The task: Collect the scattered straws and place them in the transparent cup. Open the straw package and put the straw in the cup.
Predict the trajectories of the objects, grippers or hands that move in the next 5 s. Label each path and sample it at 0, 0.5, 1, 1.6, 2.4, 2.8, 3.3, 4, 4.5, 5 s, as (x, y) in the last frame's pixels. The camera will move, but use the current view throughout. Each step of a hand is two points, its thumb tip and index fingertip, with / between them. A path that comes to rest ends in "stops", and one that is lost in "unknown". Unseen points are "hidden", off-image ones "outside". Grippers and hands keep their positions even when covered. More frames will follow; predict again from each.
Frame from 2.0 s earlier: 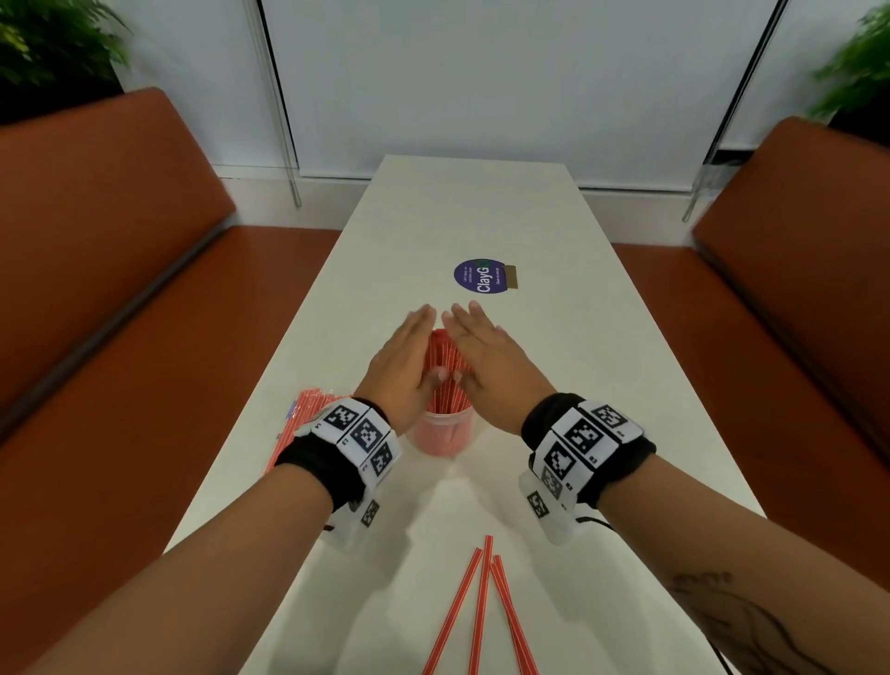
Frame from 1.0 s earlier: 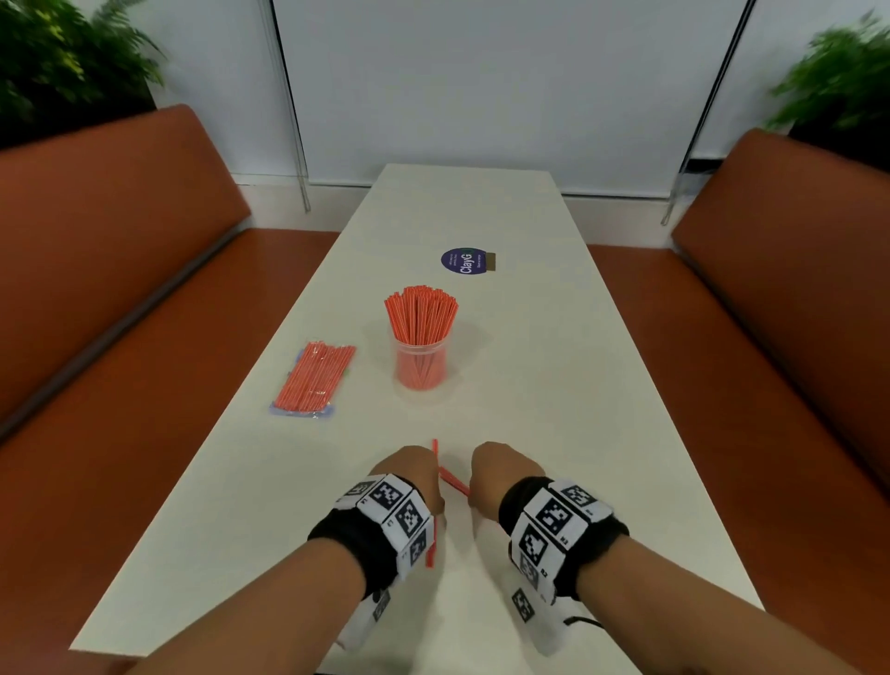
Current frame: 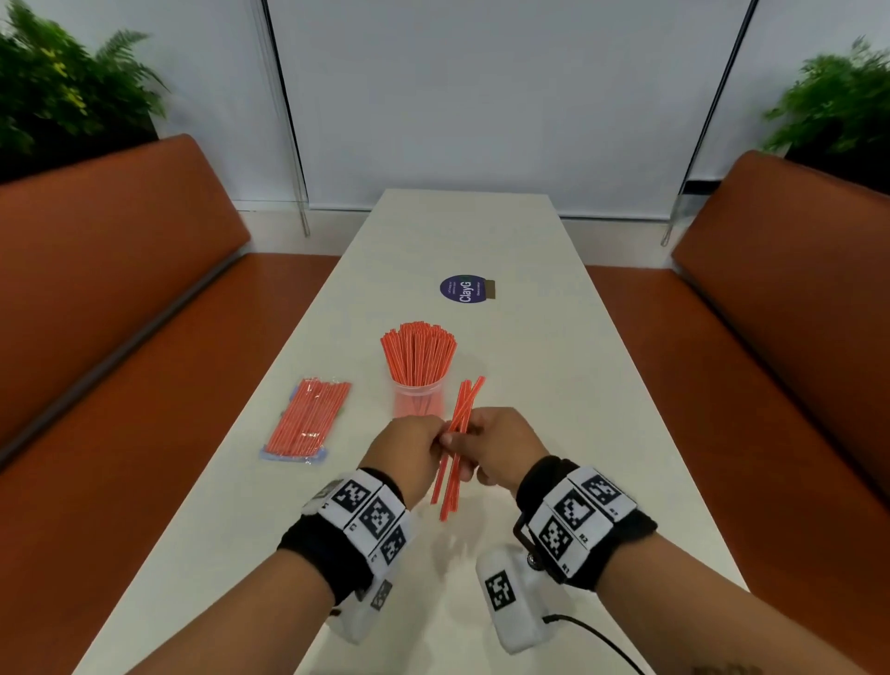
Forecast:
small bunch of loose red straws: (456, 447) (431, 341) hidden hidden hidden hidden hidden hidden hidden hidden
clear plastic straw bag with blue print: (307, 420) (307, 420) (307, 420) (307, 420) (307, 420) (307, 420) (316, 428) (426, 446) (433, 454) (433, 450)
thick bundle of red straws: (309, 419) (309, 419) (309, 419) (309, 419) (309, 419) (309, 419) (314, 424) (426, 444) (441, 439) (436, 436)
left hand: (439, 435)/(452, 451) (383, 347)/(386, 323) (393, 361)/(384, 315) (407, 369)/(410, 317) (376, 341)/(344, 311) (292, 415)/(281, 420) (299, 438)/(299, 428) (404, 439)/(396, 433) (413, 448)/(420, 449) (421, 447)/(417, 447)
right hand: (443, 438)/(447, 450) (414, 331)/(414, 343) (450, 333)/(442, 301) (428, 359)/(418, 317) (429, 342)/(437, 307) (327, 426)/(333, 419) (339, 432)/(331, 429) (449, 428)/(449, 423) (461, 439)/(452, 443) (462, 421)/(454, 435)

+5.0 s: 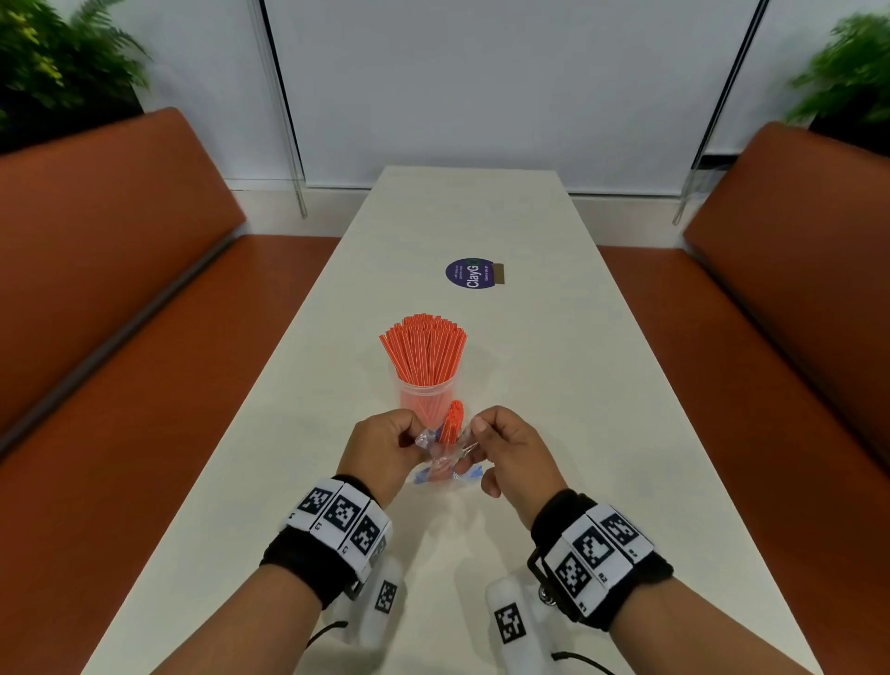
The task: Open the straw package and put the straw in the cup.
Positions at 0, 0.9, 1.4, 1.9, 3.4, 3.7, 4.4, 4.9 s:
clear plastic straw bag with blue print: (446, 454) (436, 471) (431, 479) (423, 493) (425, 517) stops
thick bundle of red straws: (449, 437) (438, 433) (441, 372) (414, 356) hidden hidden hidden hidden
left hand: (433, 449)/(430, 452) (439, 457)/(453, 462) (434, 473)/(438, 468) (429, 489)/(427, 479) (410, 389)/(370, 333) (430, 384)/(414, 300) (416, 343)/(415, 315) (413, 360)/(412, 309)
right hand: (477, 422)/(470, 439) (419, 443)/(423, 428) (435, 333)/(446, 359) (412, 335)/(425, 346) (478, 322)/(474, 294) (422, 360)/(435, 316) (454, 361)/(450, 311) (455, 363)/(434, 320)

